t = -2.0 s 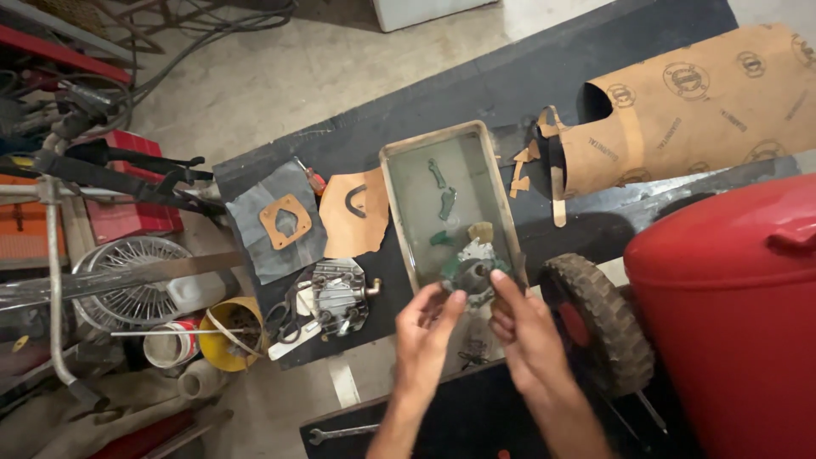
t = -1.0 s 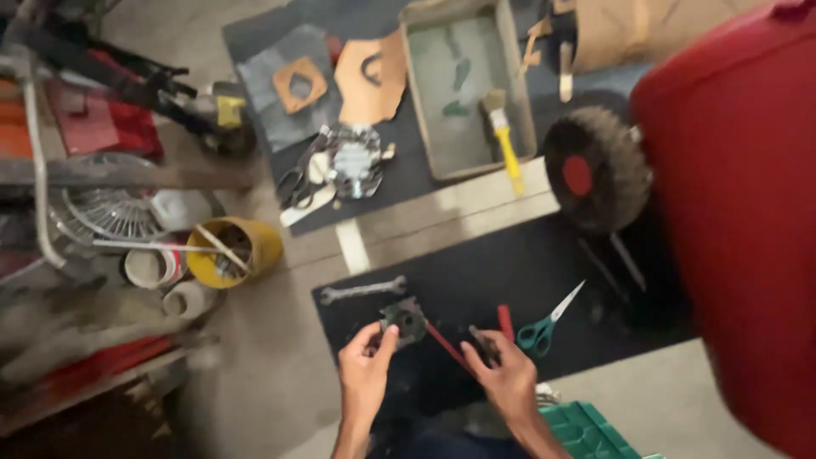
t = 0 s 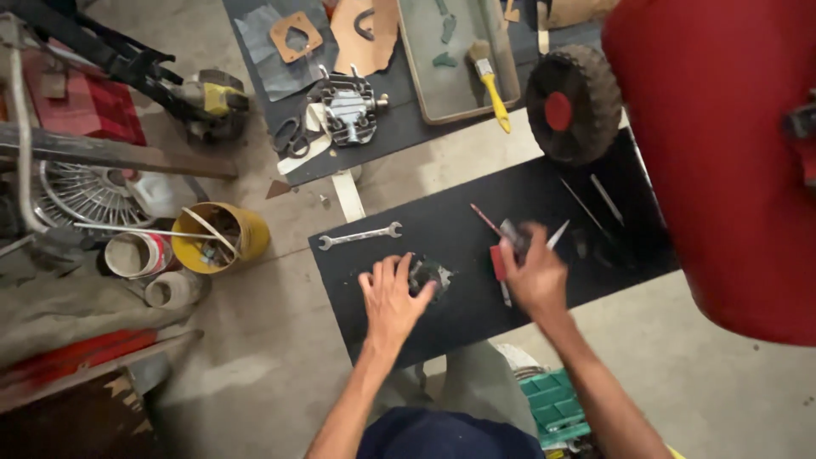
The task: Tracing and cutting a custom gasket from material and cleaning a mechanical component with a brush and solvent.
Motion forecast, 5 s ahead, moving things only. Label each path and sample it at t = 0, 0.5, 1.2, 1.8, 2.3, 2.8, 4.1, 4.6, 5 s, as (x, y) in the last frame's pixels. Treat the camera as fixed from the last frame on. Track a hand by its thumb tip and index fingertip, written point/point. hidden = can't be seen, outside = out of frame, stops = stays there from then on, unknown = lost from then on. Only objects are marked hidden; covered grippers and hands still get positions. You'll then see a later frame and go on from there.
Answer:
flat metal scraper blade: (513, 236) (452, 282) (447, 282) (445, 284) (444, 284) (447, 281) (446, 276) (471, 266) (498, 276)
left hand: (435, 288)/(412, 261) (438, 300)/(414, 265) (432, 295)/(414, 267) (432, 295)/(413, 268) (431, 295)/(413, 268) (431, 295)/(413, 268) (430, 294)/(413, 266) (434, 301)/(403, 268) (439, 306)/(409, 266)
right hand: (499, 246)/(520, 233) (448, 285)/(450, 275) (442, 283)/(444, 278) (440, 284)/(443, 279) (439, 283)/(442, 279) (440, 281)/(442, 277) (437, 276)/(439, 270) (467, 270)/(473, 262) (487, 278)/(497, 267)

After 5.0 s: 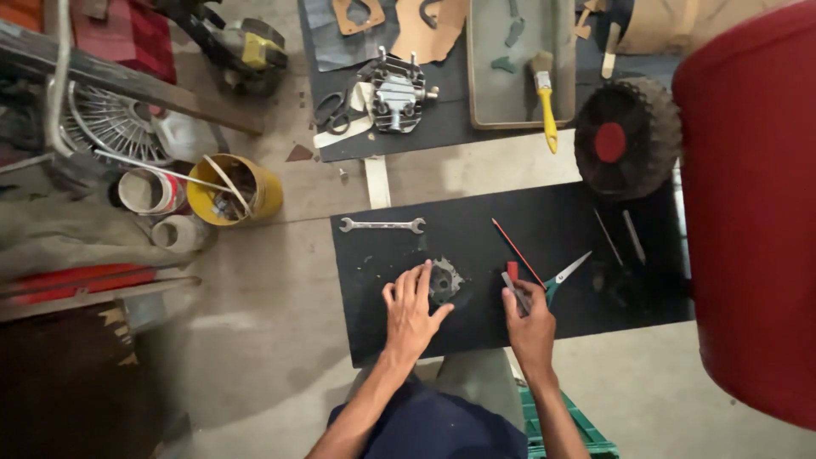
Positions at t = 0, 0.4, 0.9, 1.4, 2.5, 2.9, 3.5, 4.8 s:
square metal bearing cover: (442, 280) (443, 281) (447, 283) (449, 294) stops
flat metal scraper blade: (515, 291) (510, 307) (501, 314) (467, 319) (460, 314) (460, 316) (461, 312) (458, 300)
left hand: (450, 307)/(429, 263) (433, 297)/(437, 264) (441, 306)/(447, 263) (451, 318)/(438, 281) stops
right hand: (505, 290)/(516, 281) (501, 307)/(511, 298) (496, 314)/(506, 305) (465, 321)/(473, 307) (457, 311)/(463, 305) (458, 309)/(464, 303) (457, 313)/(463, 304) (453, 300)/(463, 300)

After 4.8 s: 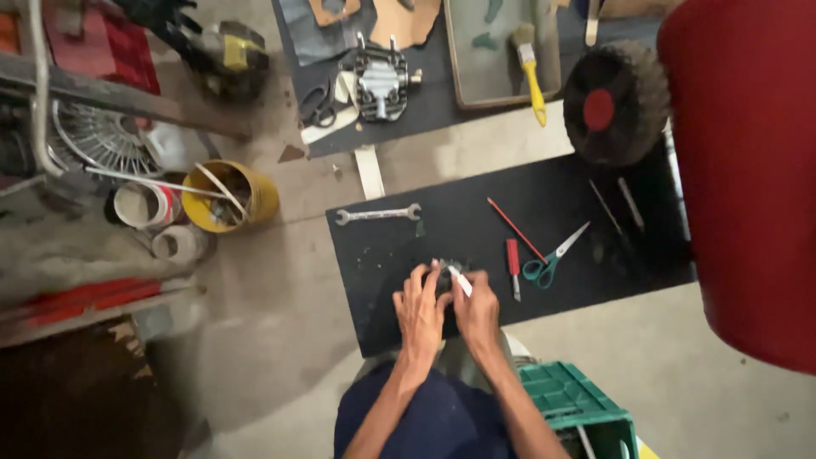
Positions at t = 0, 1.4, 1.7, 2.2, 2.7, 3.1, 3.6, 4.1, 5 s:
flat metal scraper blade: (460, 280) (502, 255) stops
small green gasket fragment: hidden (452, 249) (452, 249) (463, 243) (492, 132) (538, 40) (529, 32) (525, 36) (532, 43)
left hand: (452, 297)/(440, 267) (405, 282)/(404, 274) (411, 271)/(410, 260) (430, 233)/(423, 219) (490, 137)/(486, 130) (497, 24)/(493, 12) outside outside outside
right hand: (455, 281)/(465, 280) (483, 285)/(489, 280) (444, 289)/(455, 263) (459, 255)/(459, 241) (499, 135)/(500, 131) (540, 45)/(548, 42) (533, 40)/(538, 39) (530, 44)/(533, 42) (537, 50)/(539, 50)

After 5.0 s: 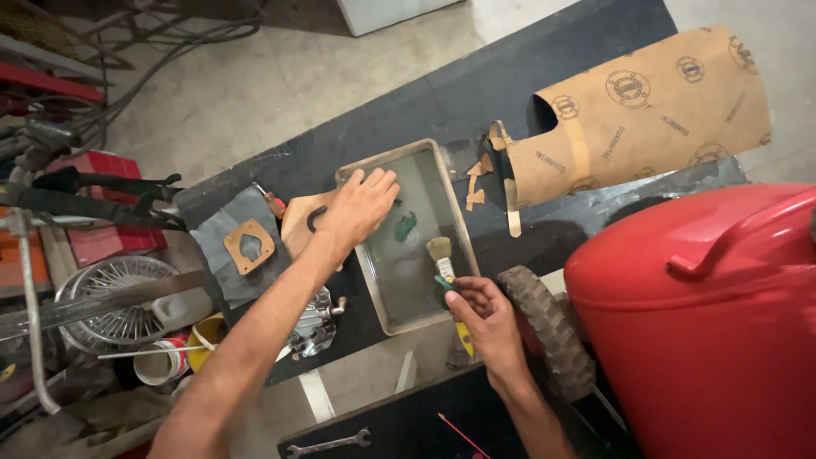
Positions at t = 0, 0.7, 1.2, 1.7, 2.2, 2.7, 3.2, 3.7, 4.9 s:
bunch of green gasket scraps: (403, 219) (410, 222) (404, 220) (389, 216) (392, 200) (319, 158) stops
small green gasket fragment: (445, 284) (442, 288) (445, 316) (435, 262) hidden hidden hidden hidden hidden
left hand: (382, 199)/(385, 199) (412, 232)/(400, 219) (396, 235)/(401, 233) (398, 222)/(395, 213) (392, 210)/(384, 196) (287, 160)/(276, 151) (330, 260)/(316, 266) (401, 279)/(391, 280) (168, 365)/(193, 315)
right hand: (450, 296)/(456, 286) (447, 301)/(453, 290) (448, 319)/(454, 305) (436, 271)/(442, 260) (401, 203)/(410, 189) (426, 250)/(423, 236) (442, 240)/(458, 261) (441, 237)/(441, 244) (474, 434)/(471, 405)

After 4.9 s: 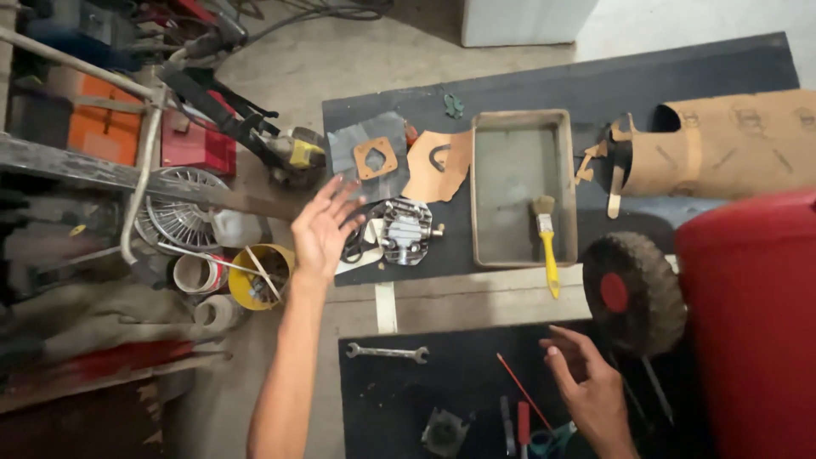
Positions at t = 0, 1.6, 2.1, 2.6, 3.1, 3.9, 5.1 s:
square metal bearing cover: (445, 432) (445, 432) (445, 432) (445, 432) (445, 432) (457, 435) (507, 203)
yellow-handled paintbrush: (548, 245) (548, 245) (548, 245) (548, 245) (548, 245) (548, 245) (580, 208)
right hand: (551, 350)/(551, 329) outside outside outside outside outside (555, 203)/(564, 203)

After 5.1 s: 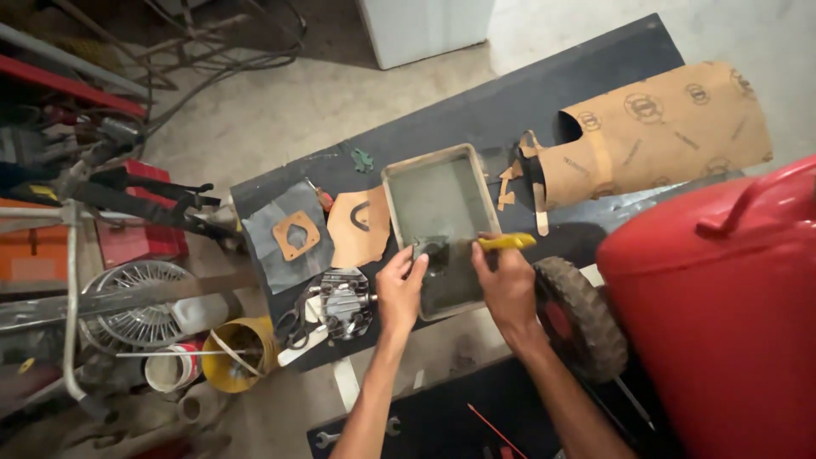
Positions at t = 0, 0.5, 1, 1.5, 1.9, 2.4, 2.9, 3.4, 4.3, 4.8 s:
square metal bearing cover: (431, 254) (428, 254) (430, 251) (428, 241) (434, 247) (434, 248) (437, 240) (434, 236) (437, 246) (434, 256)
yellow-handled paintbrush: (501, 242) (482, 237) (490, 236) (472, 260) (477, 254) (474, 251) (470, 261) (471, 262) (488, 246) (477, 251)
right hand: (473, 248)/(482, 245) (458, 235)/(464, 229) (464, 231)/(469, 227) (451, 249)/(460, 243) (448, 249)/(454, 242) (449, 248)/(455, 240) (453, 252)/(456, 245) (452, 253)/(456, 246) (456, 247)/(463, 241) (453, 239)/(457, 233)

